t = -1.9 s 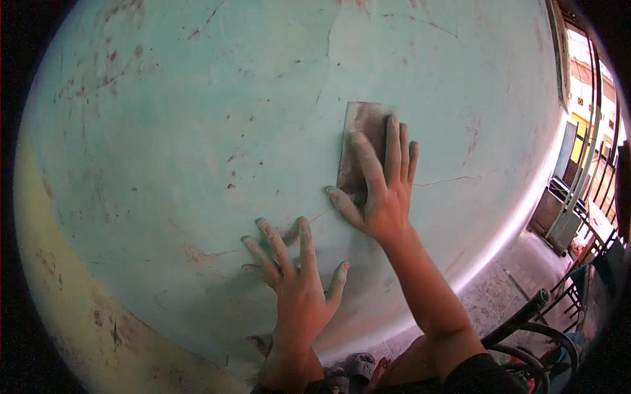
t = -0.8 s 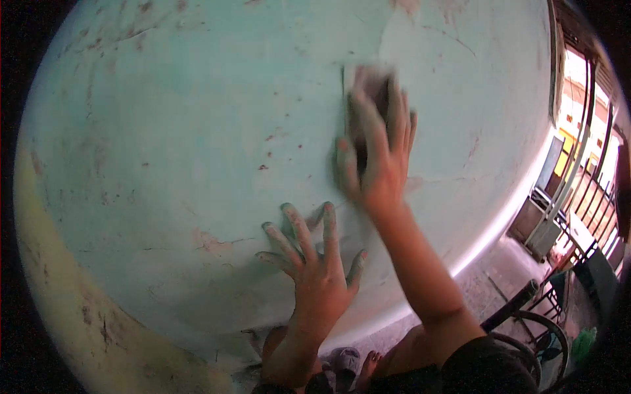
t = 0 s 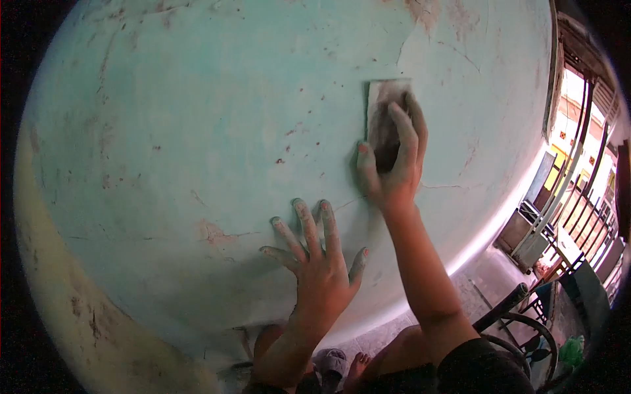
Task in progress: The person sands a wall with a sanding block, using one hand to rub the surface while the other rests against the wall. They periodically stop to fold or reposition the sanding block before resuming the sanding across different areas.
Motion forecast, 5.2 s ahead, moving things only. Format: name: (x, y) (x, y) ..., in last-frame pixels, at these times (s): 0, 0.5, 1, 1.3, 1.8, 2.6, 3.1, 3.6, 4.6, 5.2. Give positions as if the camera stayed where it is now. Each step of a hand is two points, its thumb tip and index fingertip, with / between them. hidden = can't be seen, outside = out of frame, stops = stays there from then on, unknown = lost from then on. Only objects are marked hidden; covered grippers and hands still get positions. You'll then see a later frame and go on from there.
folded gray sandpaper block: (388, 126) (384, 141) (362, 163) (394, 145) (324, 177) (301, 174) (292, 136) (370, 148) (373, 190) (415, 131)
left hand: (362, 253)/(322, 206) (365, 256)/(327, 207) (343, 273)/(334, 223) (328, 278)/(303, 227) (301, 255)/(249, 212) (302, 265)/(259, 217) (308, 267)/(258, 216) unknown
right hand: (362, 143)/(391, 106) (363, 155)/(394, 122) (341, 180)/(359, 146) (374, 159)/(399, 127) (324, 195)/(327, 164) (294, 204)/(285, 172) (286, 174)/(278, 132) (353, 163)/(367, 125) (356, 203)/(370, 173) (400, 143)/(414, 113)

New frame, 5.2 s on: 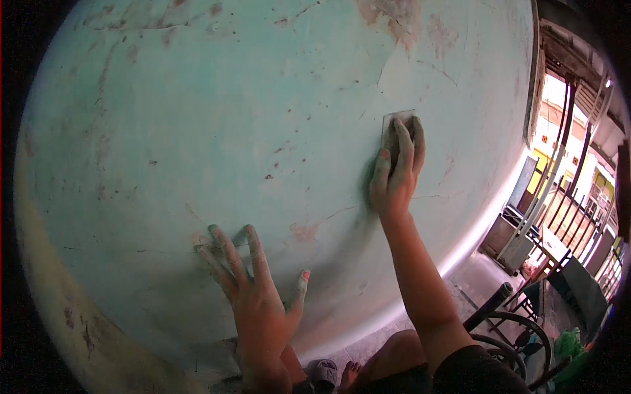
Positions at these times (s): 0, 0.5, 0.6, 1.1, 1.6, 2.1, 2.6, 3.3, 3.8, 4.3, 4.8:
folded gray sandpaper block: (397, 144) (384, 128) (367, 154) (353, 176) (356, 173) (361, 174) (429, 168) (428, 175) (442, 192) (426, 183) (403, 166)
left hand: (300, 275)/(247, 228) (302, 270)/(247, 222) (302, 273)/(247, 226) (287, 262)/(232, 247) (347, 278)/(304, 255) (339, 273)/(310, 253) (331, 277)/(300, 254) (354, 276)/(351, 254) (350, 279)/(342, 257) (301, 262)/(295, 243) (342, 285)/(334, 269)
right hand: (384, 156)/(397, 126) (377, 140)/(392, 107) (355, 170)/(373, 133) (332, 202)/(353, 162) (344, 200)/(353, 165) (346, 199)/(366, 163) (438, 163)/(443, 149) (453, 174)/(428, 159) (474, 177)/(432, 157) (451, 168)/(414, 153) (374, 197)/(414, 138)

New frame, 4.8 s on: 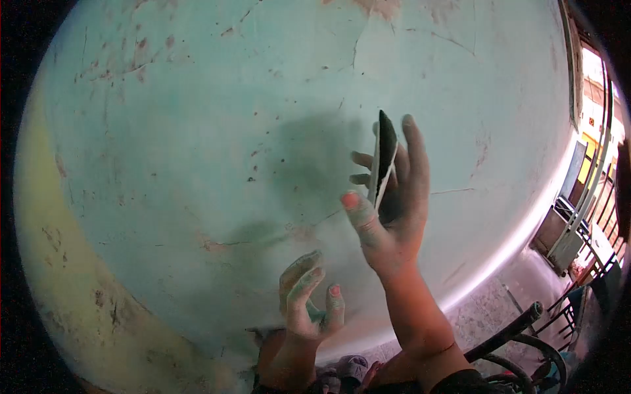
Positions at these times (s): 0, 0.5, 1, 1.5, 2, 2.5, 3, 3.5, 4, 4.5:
folded gray sandpaper block: (383, 160) (308, 207) (274, 241) (253, 235) (377, 126) (368, 130) (320, 163) (384, 144) (422, 136) (355, 151)
left hand: (332, 286)/(316, 269) (324, 305)/(285, 292) (249, 299)/(229, 273) (224, 281)/(206, 257) (205, 259)/(180, 250) (213, 256)/(186, 247) (214, 246)/(184, 230) (290, 227)/(248, 197) (295, 232)/(238, 201) (295, 230)/(240, 200)
right hand: (340, 197)/(404, 124) (279, 240)/(342, 155) (241, 288)/(290, 188) (269, 281)/(237, 223) (353, 167)/(383, 108) (343, 166)/(383, 108) (319, 201)/(326, 140) (352, 174)/(407, 127) (395, 150)/(451, 131) (332, 185)/(389, 134)

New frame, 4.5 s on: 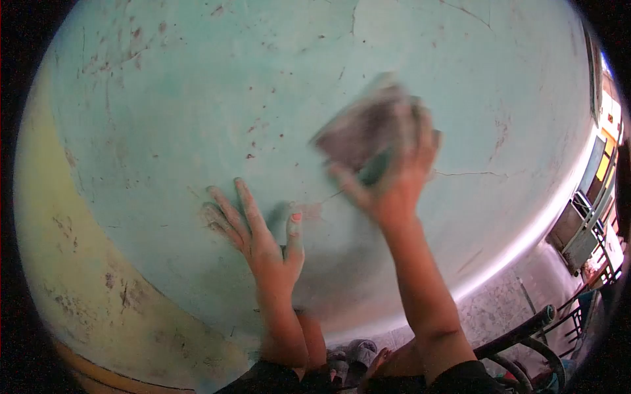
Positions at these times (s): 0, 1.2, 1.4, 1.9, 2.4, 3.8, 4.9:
folded gray sandpaper block: (363, 126) (377, 145) (446, 122) (408, 130) (366, 142) stops
right hand: (338, 164)/(400, 106) (367, 187)/(404, 121) (404, 150)/(469, 113) (385, 162)/(439, 113) (353, 189)/(387, 125) (343, 191)/(385, 130) (345, 192)/(380, 135)

